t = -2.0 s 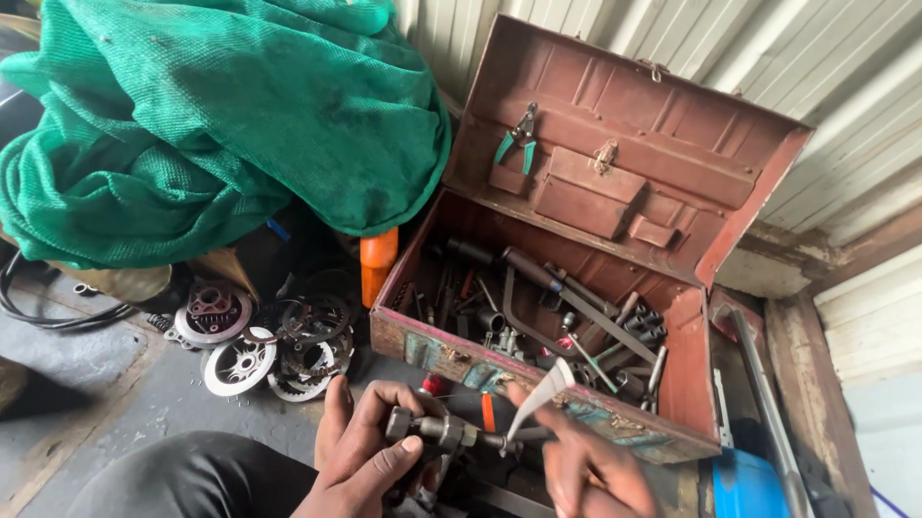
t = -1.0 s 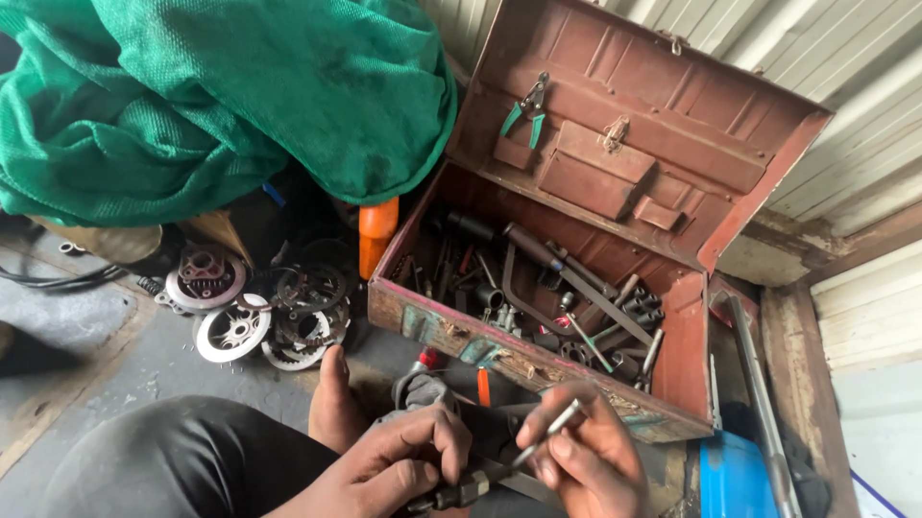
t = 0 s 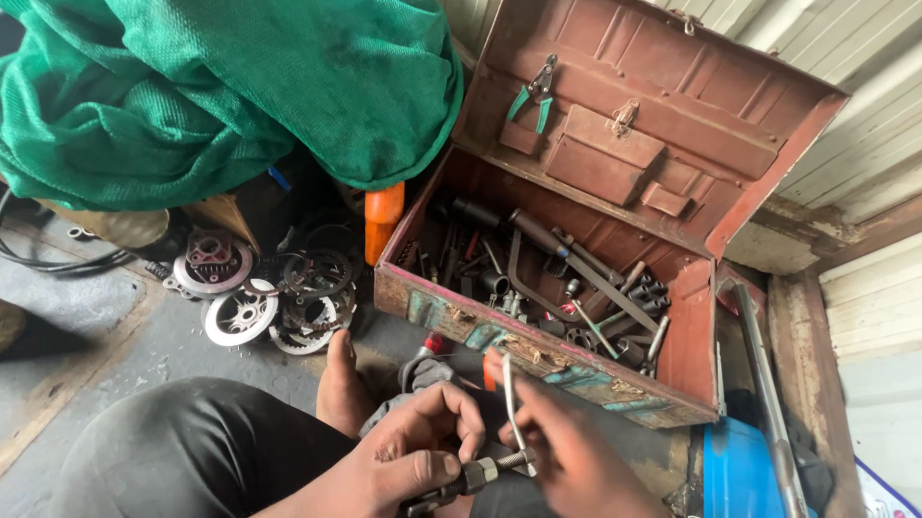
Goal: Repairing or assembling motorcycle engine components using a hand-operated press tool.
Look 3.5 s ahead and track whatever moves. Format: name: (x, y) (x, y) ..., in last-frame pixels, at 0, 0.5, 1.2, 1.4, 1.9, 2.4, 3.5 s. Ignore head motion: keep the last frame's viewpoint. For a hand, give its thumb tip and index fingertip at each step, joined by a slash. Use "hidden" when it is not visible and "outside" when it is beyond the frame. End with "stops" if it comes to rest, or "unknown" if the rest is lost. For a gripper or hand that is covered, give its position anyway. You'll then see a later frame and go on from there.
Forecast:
metal chain breaker press tool: (464, 479) (457, 453) (438, 443) (457, 484) (440, 468) (436, 462) (434, 443)
left hand: (450, 470)/(469, 440) (441, 451)/(458, 410) (430, 407)/(446, 394) (450, 435)/(494, 463) (429, 400)/(482, 451) (407, 370)/(480, 449) (369, 332)/(450, 425)
right hand: (510, 468)/(493, 398) (562, 484)/(506, 490) (512, 459)/(491, 415) (513, 442)/(493, 392) (573, 508)/outside (577, 495)/(581, 511) (587, 491)/(594, 511)

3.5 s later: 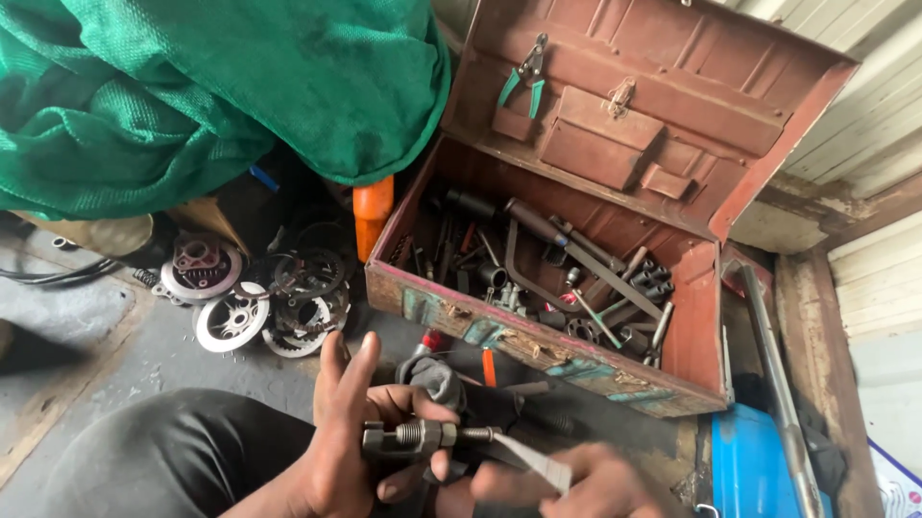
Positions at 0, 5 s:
left hand: (352, 325)/(438, 418) (425, 380)/(410, 404)
right hand: (577, 480)/(584, 500) (519, 468)/(496, 446)

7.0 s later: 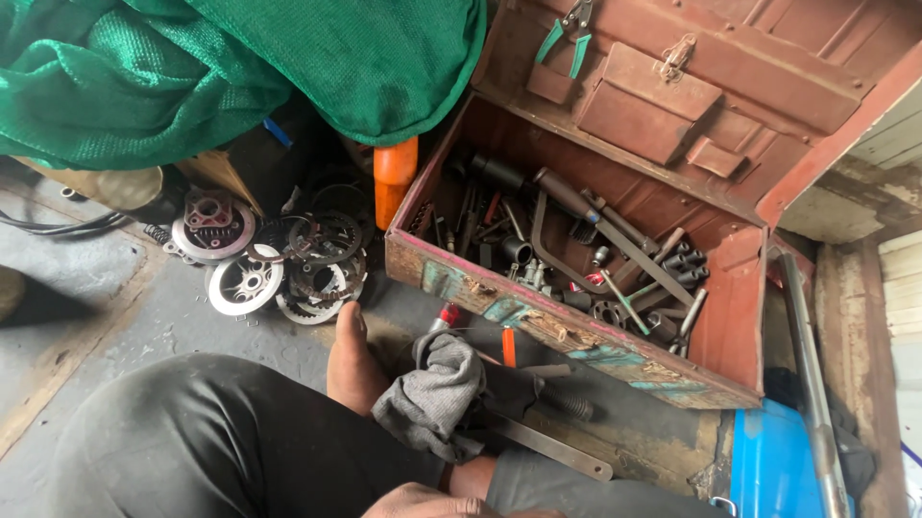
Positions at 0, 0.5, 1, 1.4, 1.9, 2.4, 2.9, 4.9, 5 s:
metal chain breaker press tool: hidden (521, 474) (535, 491) (523, 485) (464, 411) (469, 403) (494, 431) (480, 436) (498, 437)

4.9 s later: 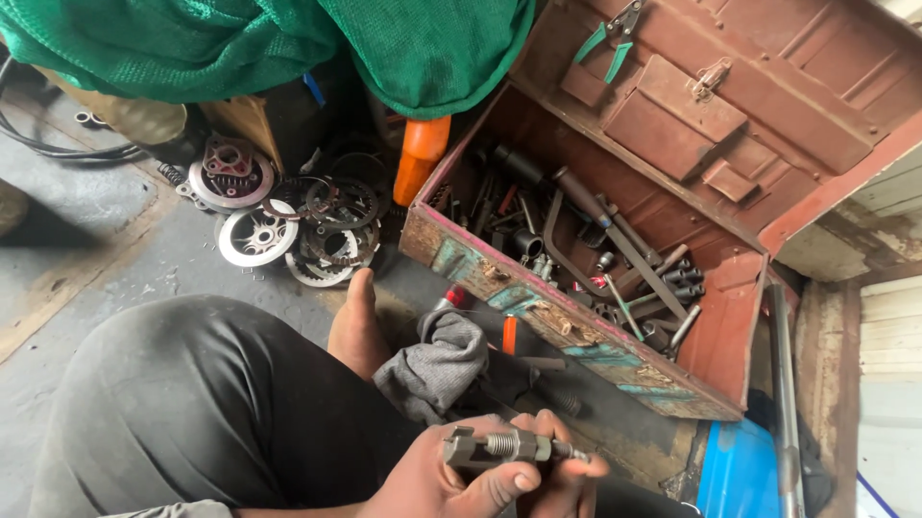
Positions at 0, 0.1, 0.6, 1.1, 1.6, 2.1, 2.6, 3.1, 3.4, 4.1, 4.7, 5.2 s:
metal chain breaker press tool: (507, 446) (509, 449) (522, 441) (559, 464) (582, 444) (542, 414) (500, 432) (502, 462) (496, 451) (492, 444) (517, 425) (490, 413)
left hand: (522, 475)/(523, 474) (527, 479)/(534, 468) (529, 477)/(521, 425) (537, 470)/(504, 483) (525, 459)/(517, 473) (524, 455)/(510, 411) (508, 453)/(560, 424) (546, 496)/(570, 455) (538, 484)/(561, 448) (475, 388)/(511, 452) (468, 378)/(538, 408) (457, 363)/(516, 411)

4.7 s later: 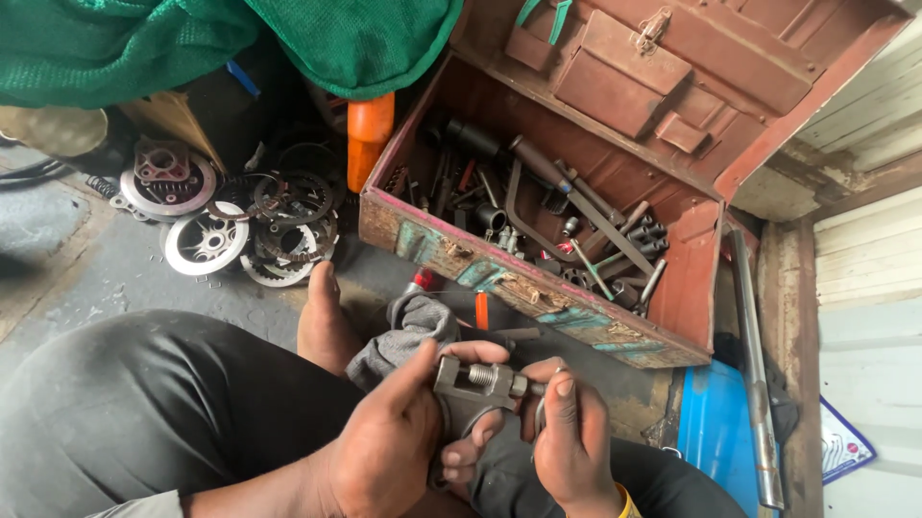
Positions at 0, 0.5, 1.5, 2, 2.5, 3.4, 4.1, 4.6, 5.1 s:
metal chain breaker press tool: (483, 380) (454, 371) (465, 416) (465, 377) (469, 439) (469, 447) (481, 445) (487, 469) (473, 442)
left hand: (429, 340)/(499, 360) (415, 326)/(477, 365) (506, 427)/(520, 388) (474, 407)/(504, 366) (503, 463)/(536, 401) (484, 471)/(488, 379) (519, 465)/(502, 462) (529, 484)/(497, 483) (487, 416)/(507, 463)
right hand: (568, 376)/(525, 382) (515, 402)/(499, 388) (531, 383)/(485, 377) (542, 368)/(503, 401) (535, 411)/(495, 394) (532, 398)/(495, 414) (536, 384)/(522, 431) (535, 402)/(529, 443) (532, 390)/(511, 433)

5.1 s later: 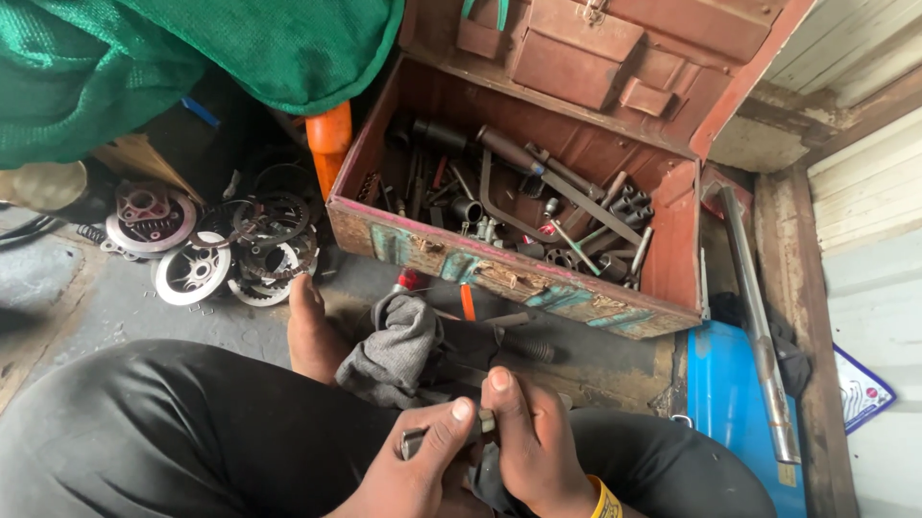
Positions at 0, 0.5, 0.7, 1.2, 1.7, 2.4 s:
metal chain breaker press tool: (452, 432) (450, 421) (437, 411) (423, 390) (410, 377) (402, 386)
left hand: (461, 404)/(490, 447) (452, 389)/(468, 468) (441, 384)/(462, 442) (425, 367)/(453, 405) (401, 356)/(416, 411) (405, 364)/(428, 407)
right hand: (502, 373)/(492, 417) (506, 434)/(511, 412) (528, 332)/(496, 366) (527, 418)/(479, 366) (502, 419)/(470, 390) (503, 440)/(487, 432)

